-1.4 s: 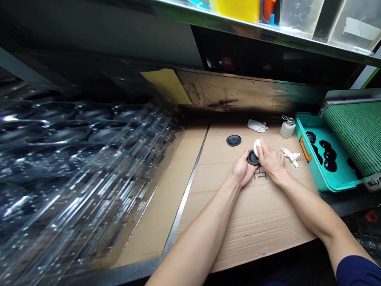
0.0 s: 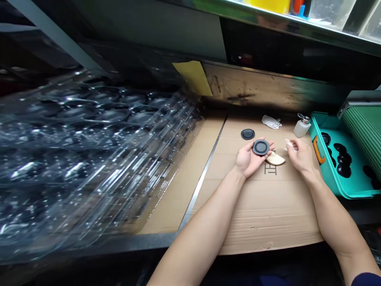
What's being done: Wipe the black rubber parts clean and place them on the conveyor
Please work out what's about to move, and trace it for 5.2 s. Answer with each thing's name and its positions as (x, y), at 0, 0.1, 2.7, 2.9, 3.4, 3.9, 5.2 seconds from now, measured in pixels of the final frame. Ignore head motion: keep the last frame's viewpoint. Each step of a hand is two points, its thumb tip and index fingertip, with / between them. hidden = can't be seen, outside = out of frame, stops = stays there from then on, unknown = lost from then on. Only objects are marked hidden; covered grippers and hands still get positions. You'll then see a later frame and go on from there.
black rubber disc: (261, 147) (265, 149) hidden (254, 152) (260, 154) (266, 162) (270, 165)
small white cloth: (291, 145) (280, 151) (307, 120) (307, 120) (270, 147) (267, 151) (270, 153)
right hand: (289, 146)/(289, 145) (277, 150)/(277, 147) (311, 119)/(307, 120) (311, 120)/(308, 119) (273, 147)/(271, 148) (270, 155)/(270, 156) (273, 158)/(272, 159)

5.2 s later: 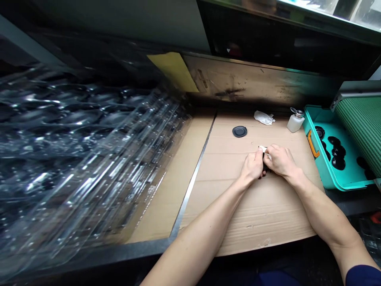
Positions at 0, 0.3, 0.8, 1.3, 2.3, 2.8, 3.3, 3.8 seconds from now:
black rubber disc: (264, 161) (264, 161) (251, 149) (252, 149) (248, 148) (245, 144) (254, 146) (248, 144)
cream half-round sponge: (267, 154) (267, 154) (267, 154) (267, 154) (267, 154) (265, 145) (253, 151) (267, 146)
small white cloth: (263, 149) (263, 149) (280, 144) (275, 143) (284, 145) (299, 156) stops
left hand: (262, 146)/(267, 164) (262, 147)/(267, 165) (250, 143)/(262, 146) (248, 142)/(263, 145) (242, 138)/(258, 144) (240, 135)/(252, 130) (247, 139)/(257, 137) (259, 145)/(240, 125)
right hand: (266, 154)/(266, 155) (267, 154)/(266, 155) (277, 143)/(276, 144) (272, 142)/(272, 145) (282, 145)/(281, 146) (264, 152)/(262, 146) (254, 154)/(252, 145) (265, 150)/(266, 145)

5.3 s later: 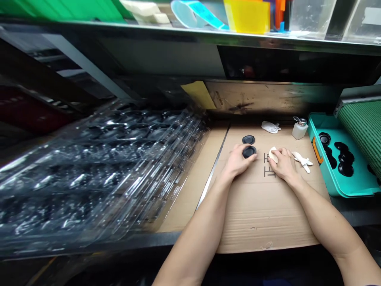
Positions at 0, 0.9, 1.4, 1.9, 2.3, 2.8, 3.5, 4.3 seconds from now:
black rubber disc: (249, 152) (248, 139) (246, 139) stops
black rubber disc: hidden outside outside (350, 121) (258, 153) (257, 153) (263, 152) (264, 152)
cream half-round sponge: (273, 154) (275, 155) (276, 153) (277, 151) (278, 150) (259, 150) (275, 143) (261, 158)
left hand: (256, 154)/(252, 144) (254, 144)/(251, 138) outside (353, 121)/(349, 111) (260, 150)/(262, 146) (257, 145)/(267, 142) (257, 145)/(265, 143) (260, 147)/(268, 146)

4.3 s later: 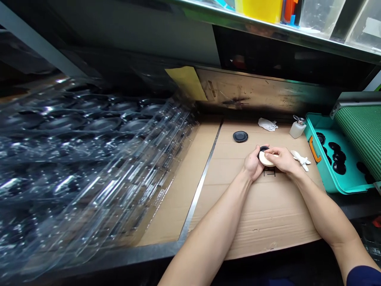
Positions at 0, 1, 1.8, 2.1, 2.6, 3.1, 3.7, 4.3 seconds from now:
black rubber disc: (264, 152) (266, 154) (256, 148) (256, 149) (264, 154) (269, 159) (264, 152) (271, 155)
cream half-round sponge: (266, 158) (271, 145) (281, 145) (285, 149) stops
small white cloth: (301, 160) (301, 160) (301, 160) (302, 161) (289, 147) (269, 152) (283, 149) (296, 147)
left hand: (259, 146)/(268, 146) (261, 147)/(270, 145) (248, 141)/(261, 140) (245, 140)/(265, 144) (254, 144)/(272, 149) (264, 142)/(274, 159) (272, 147)/(269, 144) (280, 160)/(265, 135)
right hand: (268, 155)/(264, 156) (269, 150)/(270, 142) (285, 146)/(287, 139) (296, 155)/(299, 156) (288, 150)/(289, 154) (271, 153)/(269, 153) (281, 147)/(281, 149) (296, 146)/(296, 147)

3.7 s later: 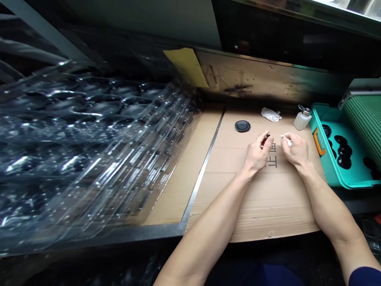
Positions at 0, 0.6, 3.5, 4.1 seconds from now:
black rubber disc: (265, 141) (272, 144) hidden (233, 161)
black rubber disc: hidden hidden outside (269, 147)
small white cloth: (286, 139) (299, 138) (307, 148) (307, 148)
left hand: (274, 136)/(272, 133) (282, 150)/(267, 123) outside (271, 136)/(273, 136)
right hand: (284, 138)/(283, 139) (300, 137)/(300, 139) (281, 143)/(284, 138) (273, 142)/(274, 132)

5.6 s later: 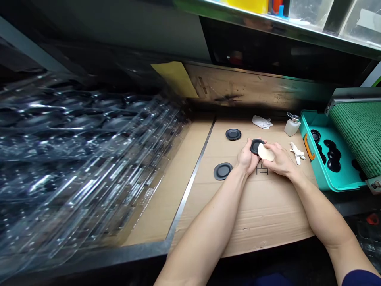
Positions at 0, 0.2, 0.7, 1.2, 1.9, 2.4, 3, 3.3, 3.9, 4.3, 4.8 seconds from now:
black rubber disc: (257, 147) (260, 147) (260, 149) (258, 151) (260, 149) (261, 150) (252, 145) (256, 146) (264, 156) (265, 159) (264, 155)
cream half-round sponge: (266, 153) (262, 153) (266, 157) (262, 149) (272, 146) (269, 143) (275, 152) (275, 152) hidden hidden hidden
small white cloth: (297, 153) (297, 153) (297, 153) (297, 153) (297, 153) (297, 153) (297, 152) (285, 144) (265, 148) (270, 152) (272, 151)
left hand: (250, 138)/(261, 140) (254, 138)/(263, 141) (254, 139)/(264, 143) (255, 141)/(264, 142) (252, 140)/(261, 143) (256, 140)/(264, 143) (245, 141)/(253, 136) (251, 140)/(260, 138) (263, 143)/(267, 152) (265, 144)/(268, 158) (262, 142)/(267, 152)
right hand: (264, 160)/(261, 147) (262, 161)/(258, 148) (266, 163)/(259, 150) (262, 153)/(264, 140) (271, 148)/(271, 142) (265, 147)/(270, 141) (281, 144)/(282, 145) (285, 144)/(282, 144) (267, 149)/(263, 149) (267, 150)/(266, 154) (269, 149)/(267, 149)

